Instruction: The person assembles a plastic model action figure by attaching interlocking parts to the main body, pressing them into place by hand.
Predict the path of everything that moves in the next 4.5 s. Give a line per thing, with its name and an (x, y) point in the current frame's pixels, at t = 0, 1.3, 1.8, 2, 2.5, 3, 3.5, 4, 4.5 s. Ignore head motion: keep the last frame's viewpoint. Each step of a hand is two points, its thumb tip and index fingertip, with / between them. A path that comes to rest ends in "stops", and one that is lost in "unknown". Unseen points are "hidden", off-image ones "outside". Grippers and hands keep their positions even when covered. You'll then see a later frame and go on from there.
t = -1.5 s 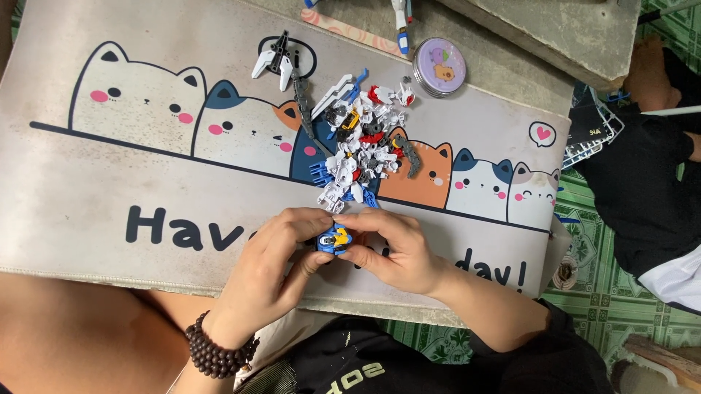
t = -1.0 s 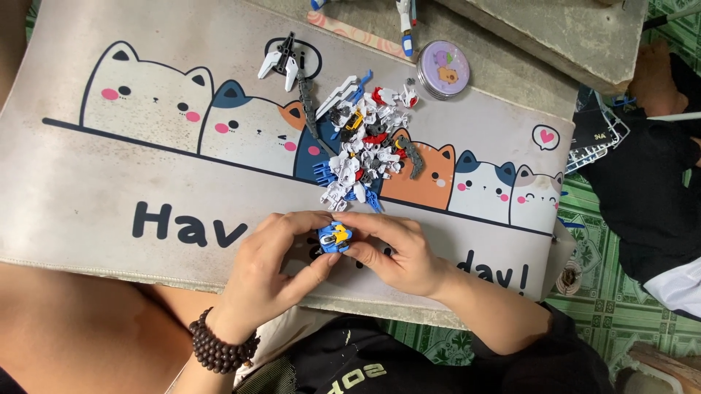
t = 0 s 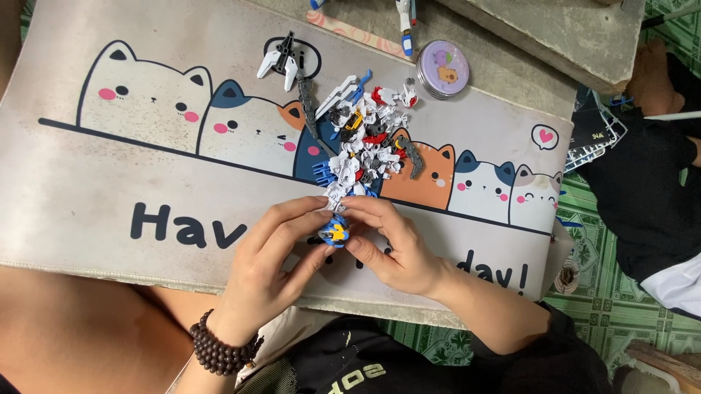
blue and yellow model torso assembly: (334, 231) (339, 236) (339, 233) (337, 231) (342, 237) (342, 235) (339, 234) (346, 234) (343, 253)
left hand: (332, 250)/(327, 217) (337, 260)/(334, 221) (339, 258)/(336, 219) (335, 253)/(335, 217) (342, 253)/(335, 210) (338, 251)/(333, 209) (334, 251)/(335, 212) (333, 253)/(333, 231) (331, 273)/(332, 249)
right hand: (351, 246)/(350, 201) (350, 252)/(338, 209) (346, 248)/(336, 207) (346, 247)/(336, 205) (350, 242)/(337, 205) (346, 250)/(335, 198) (343, 252)/(333, 207) (342, 251)/(338, 217) (346, 256)/(341, 235)

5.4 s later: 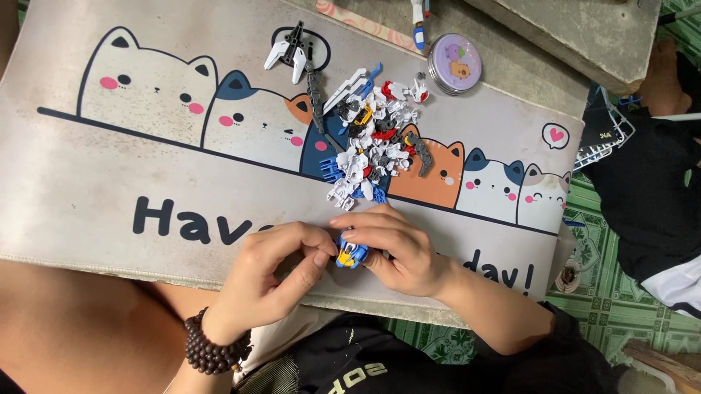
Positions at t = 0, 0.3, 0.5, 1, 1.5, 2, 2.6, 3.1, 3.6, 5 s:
blue and yellow model torso assembly: (350, 252) (362, 238) (377, 225) (383, 190) (374, 128) (393, 127) (395, 108) (394, 126) (392, 128) (390, 117)
left hand: (324, 258)/(329, 256) (282, 315)/(311, 295) (215, 348)/(244, 313) unknown
right hand: (350, 253)/(350, 235) (363, 246)/(364, 223) (370, 236)/(376, 212) (369, 201)/(388, 169) (372, 149)/(373, 104) (405, 132)/(389, 98) (380, 141)/(393, 89) (388, 153)/(384, 101) (407, 150)/(384, 111) (398, 122)/(375, 87)

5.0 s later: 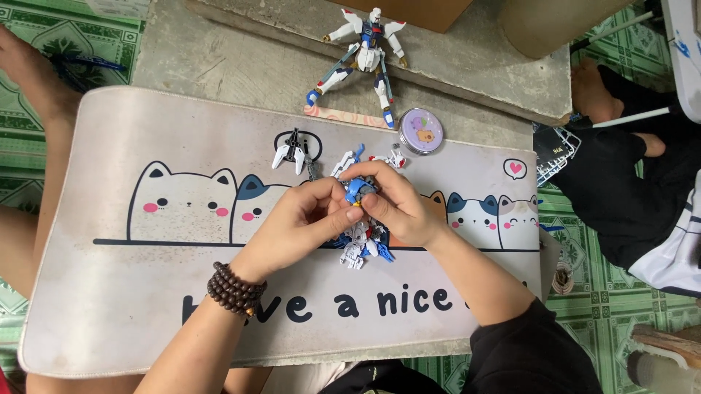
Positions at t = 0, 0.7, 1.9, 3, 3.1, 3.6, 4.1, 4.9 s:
blue and yellow model torso assembly: (358, 192) (366, 194) (360, 214) (360, 207) (361, 208) (358, 208) (362, 190) (350, 198)
left hand: (354, 216)/(348, 222) (342, 204)/(345, 215) (363, 227)/(354, 198) (361, 224)/(355, 199) (358, 223)/(356, 196) (354, 222)/(354, 201) (335, 204)/(349, 180) (339, 203)/(347, 189)
right hand: (364, 196)/(341, 172) (387, 179)/(349, 179) (372, 191)/(339, 214) (373, 181)/(331, 204) (374, 179)/(335, 208) (375, 182)/(335, 197) (359, 210)/(360, 168) (341, 214)/(353, 178)

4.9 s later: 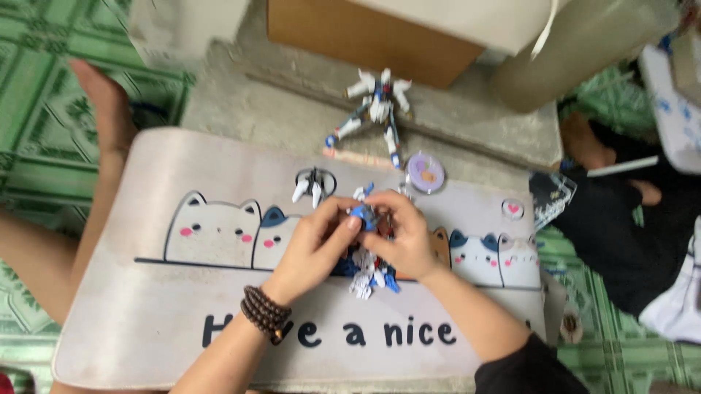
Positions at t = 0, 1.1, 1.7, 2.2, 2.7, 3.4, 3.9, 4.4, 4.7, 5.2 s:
blue and yellow model torso assembly: (364, 217) (362, 223) (369, 225) (371, 230) (373, 201) (403, 168) (399, 167) (404, 165) (393, 174) (391, 178)
pile of loose plastic model parts: (369, 254) (369, 254) (369, 254) (369, 254) (369, 254) (388, 219) (377, 212) (381, 214) (381, 216) (376, 226)
left hand: (354, 220)/(361, 208) (341, 215)/(344, 233) (369, 243)/(347, 214) (366, 246)/(354, 224) (352, 224)/(350, 204) (405, 261)/(407, 217) (408, 280)/(402, 254) (389, 240)/(386, 235) (384, 234)/(384, 231) (340, 215)/(356, 209)
right hand: (354, 231)/(367, 199) (352, 231)/(357, 210) (361, 228)/(361, 205) (361, 235)/(359, 212) (387, 208)/(373, 180) (421, 171)/(406, 152) (418, 168)/(395, 155) (421, 167)/(400, 151) (408, 175)/(391, 163) (407, 176)/(386, 163)

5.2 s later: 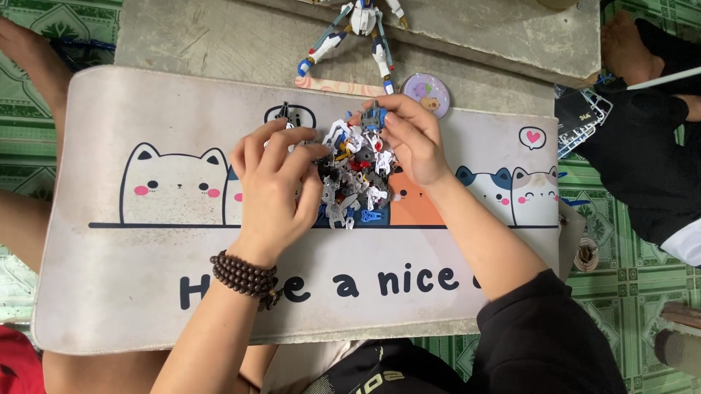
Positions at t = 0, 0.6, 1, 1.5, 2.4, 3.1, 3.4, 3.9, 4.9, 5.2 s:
blue and yellow model torso assembly: (372, 118) (372, 116) (372, 121) (373, 117) (354, 146) (345, 148) (346, 151) (345, 154) (348, 147) (349, 148)
pile of loose plastic model parts: (353, 175) (355, 176) (360, 179) (357, 178) (347, 189) stops
small yellow and dark gray model part: hidden (340, 155) hidden hidden (336, 159) (329, 157) (330, 159) (327, 161) (332, 151) (333, 152)
left hand: (309, 166)/(329, 158) (338, 182)/(347, 174) (345, 167)/(342, 161) (332, 161)/(338, 156) (326, 154)/(327, 148) (314, 155)/(304, 132) (316, 154)/(308, 132) (317, 150)/(303, 131) (319, 155)/(328, 137) (327, 159)/(331, 135)
right hand: (390, 115)/(367, 101) (389, 112)/(366, 98) (388, 115)/(365, 101) (388, 112)/(364, 98) (362, 144)/(345, 128) (347, 159)/(340, 130) (347, 163)/(340, 135) (344, 171)/(340, 141) (345, 154)/(348, 131) (346, 155)/(351, 130)

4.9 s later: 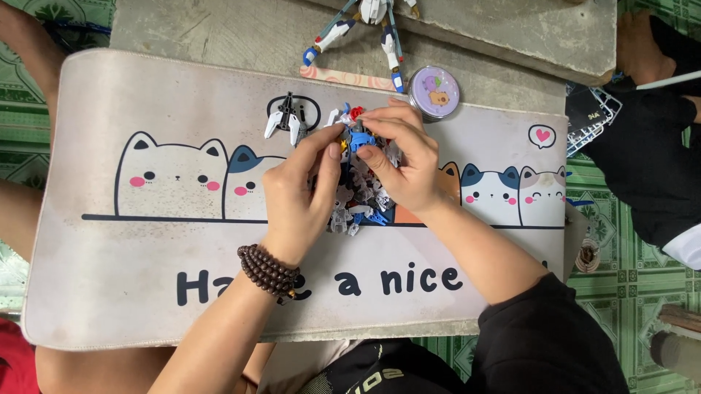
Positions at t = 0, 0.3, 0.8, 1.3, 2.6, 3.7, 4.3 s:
blue and yellow model torso assembly: (360, 140) (362, 141) (362, 139) (356, 139) (362, 145) (360, 155) (359, 156)
left hand: (330, 147)/(341, 128) (339, 151)/(343, 126) (345, 154)/(332, 126) (342, 156)/(325, 134) (344, 159)/(309, 106) (345, 170)/(318, 122) (345, 174)/(326, 126)
right hand: (356, 147)/(361, 123) (358, 148)/(364, 122) (361, 151)/(364, 123) (356, 155)/(353, 115) (364, 165)/(361, 148) (354, 168)/(362, 146) (354, 172)/(368, 145)

